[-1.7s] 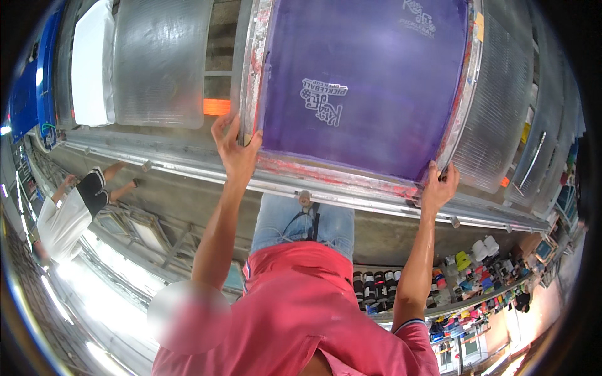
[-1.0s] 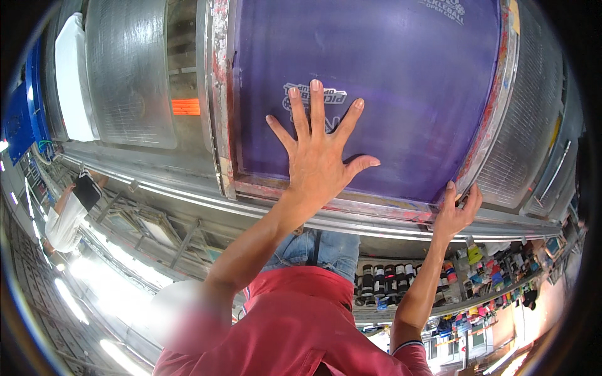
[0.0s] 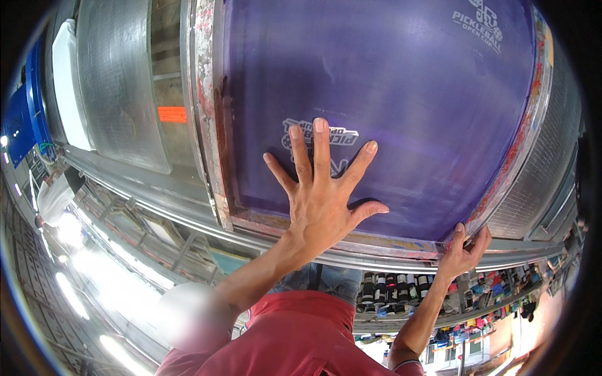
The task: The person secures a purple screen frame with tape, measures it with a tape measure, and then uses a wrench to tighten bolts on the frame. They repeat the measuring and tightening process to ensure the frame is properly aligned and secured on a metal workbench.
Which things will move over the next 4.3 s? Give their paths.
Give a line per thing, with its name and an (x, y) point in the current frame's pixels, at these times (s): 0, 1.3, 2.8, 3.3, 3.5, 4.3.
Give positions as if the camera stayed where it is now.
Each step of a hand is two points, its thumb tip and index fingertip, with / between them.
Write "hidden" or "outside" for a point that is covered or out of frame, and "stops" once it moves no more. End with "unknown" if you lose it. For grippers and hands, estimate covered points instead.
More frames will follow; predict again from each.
purple screen printing frame: (376, 99) (376, 99) (376, 99) (376, 99) (376, 99) (397, 53)
left hand: (380, 212)/(372, 148) (303, 233)/(301, 192) (309, 242)/(305, 237) (224, 214)/(214, 205) (217, 201)/(207, 193) (246, 176)/(224, 166)
right hand: (462, 225)/(480, 221) (462, 193)/(484, 189) (502, 193)/(495, 195) (500, 194)/(499, 195) (484, 207)/(492, 204) (455, 210)/(463, 207)

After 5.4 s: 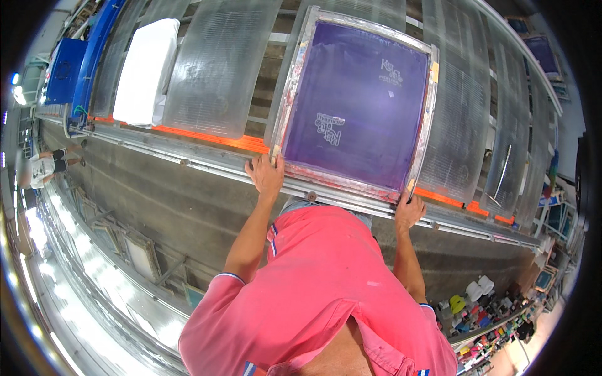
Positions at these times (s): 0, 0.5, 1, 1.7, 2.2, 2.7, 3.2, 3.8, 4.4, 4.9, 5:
purple screen printing frame: (359, 103) (370, 95) (431, 49) (433, 62) (429, 59) stops
white tape measure: hidden hidden (358, 127) (357, 129) (354, 125) (351, 133) (344, 128) stops
left hand: (280, 156)/(269, 157) (281, 141)/(279, 141) (319, 125)/(315, 125) (333, 124)/(327, 125) (353, 151)/(353, 155) (325, 125)/(325, 124) (319, 121)/(315, 120) (316, 122)/(310, 124) (344, 164)/(337, 140) (323, 121)/(320, 118) (322, 121)/(320, 120)
right hand: (406, 191)/(413, 194) (423, 172)/(426, 177) (458, 113)/(458, 121) (464, 117)/(470, 119) (377, 137)/(383, 140) (377, 139)/(378, 143) (372, 135)/(375, 139) (375, 136)/(378, 140) (374, 136)/(376, 139) (370, 132)/(375, 137) (370, 132)/(374, 137)

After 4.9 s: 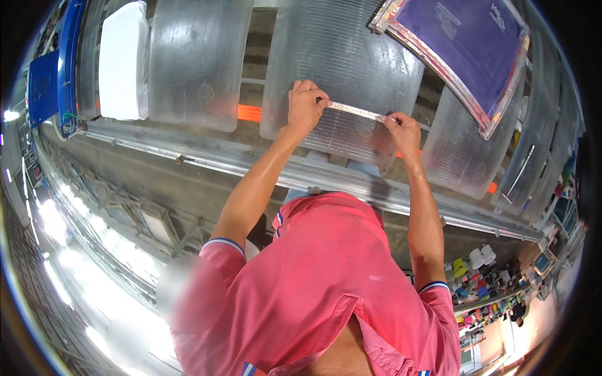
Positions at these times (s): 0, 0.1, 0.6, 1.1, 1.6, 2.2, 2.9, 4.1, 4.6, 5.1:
purple screen printing frame: (465, 40) (465, 40) (465, 40) (465, 40) (465, 40) (465, 40) (465, 40) (348, 72) (349, 77) (288, 61)
white tape measure: (357, 111) (355, 111) (357, 109) (357, 110) (355, 110) (364, 113) (396, 126) stops
left hand: (328, 102)/(326, 99) (328, 102)/(326, 100) (326, 100)/(324, 99) (324, 99)/(324, 99) (325, 100)/(323, 99) (358, 134)/(346, 105) (268, 119)/(260, 113) (259, 122)/(246, 110) (257, 125)/(245, 114) (197, 109)/(197, 117)
right hand: (384, 116)/(389, 121) (384, 116)/(389, 121) (386, 116)/(389, 123) (385, 116)/(389, 121) (384, 116)/(391, 121) (402, 106)/(419, 109) (503, 102)/(497, 109) (410, 149)/(425, 145) (405, 155)/(422, 152) (371, 173)/(396, 157)

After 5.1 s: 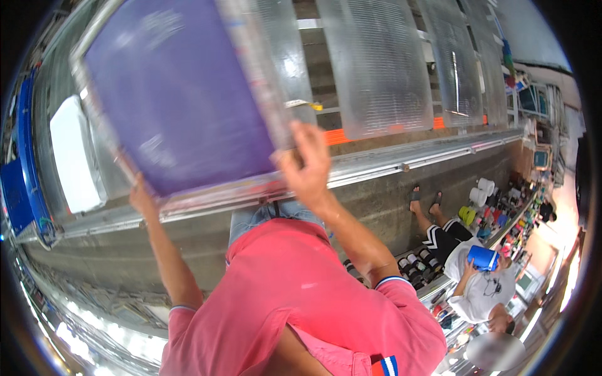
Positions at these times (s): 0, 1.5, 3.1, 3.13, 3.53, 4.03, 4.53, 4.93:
purple screen printing frame: (179, 94) (168, 114) (245, 94) stops
left hand: (140, 174)/(145, 183) (143, 203)/(148, 202) (193, 163)/(180, 162) stops
right hand: (288, 150)/(300, 123) (318, 107)/(316, 96) (331, 127)/(344, 117) (331, 127)/(344, 116) (333, 127)/(347, 116) (333, 128)/(346, 118) (333, 127)/(346, 117) (332, 124)/(348, 113)

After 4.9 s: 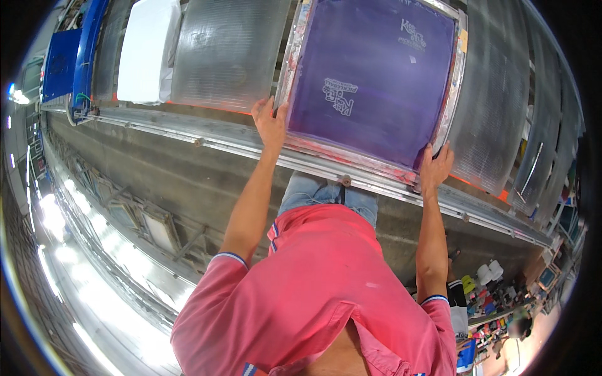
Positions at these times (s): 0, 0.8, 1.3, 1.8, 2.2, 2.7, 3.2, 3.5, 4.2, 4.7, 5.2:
T-handle socket wrench: (530, 172) (530, 172) (530, 172) (527, 156) (547, 202) (494, 272) (494, 273) (515, 278) (521, 274) (540, 273) (530, 272)
left hand: (288, 107)/(276, 99) (331, 158)/(334, 148) (367, 160)/(364, 151) (481, 144)/(475, 140) (543, 188)/(540, 181) (555, 242)/(554, 239) (530, 237)/(529, 235) (535, 231)/(535, 230) (548, 264)/(547, 262) (538, 273)/(536, 273) (528, 271)/(527, 271)
right hand: (431, 145)/(447, 143) (442, 161)/(454, 158) (514, 176)/(520, 185) (512, 167)/(512, 165) (535, 209)/(532, 209) (488, 267)/(483, 267) (492, 268)/(491, 269) (512, 274)/(510, 275) (518, 273)/(518, 273) (538, 275)/(538, 274) (521, 277)/(520, 278)

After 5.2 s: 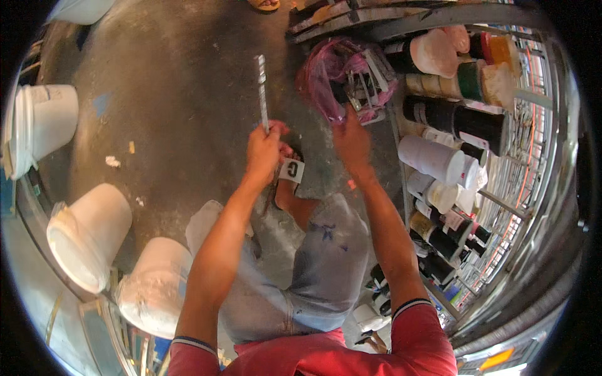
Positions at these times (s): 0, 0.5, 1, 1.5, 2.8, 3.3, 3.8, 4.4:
T-handle socket wrench: (264, 113) (301, 92) (305, 93) (303, 96) (262, 100) (188, 184) outside outside
T-shaped metal bracket: hidden hidden hidden (374, 106) (299, 117) (244, 168) outside outside
left hand: (279, 127)/(285, 129) (323, 103)/(310, 97) (331, 101)/(317, 96) (329, 100)/(317, 100) (279, 98)/(299, 96) (216, 167)/(226, 140) outside outside
right hand: (338, 126)/(344, 113) (335, 122)/(338, 116) (362, 106)/(365, 109) (385, 108)/(380, 110) (314, 148)/(312, 138) (271, 177)/(263, 169) outside outside

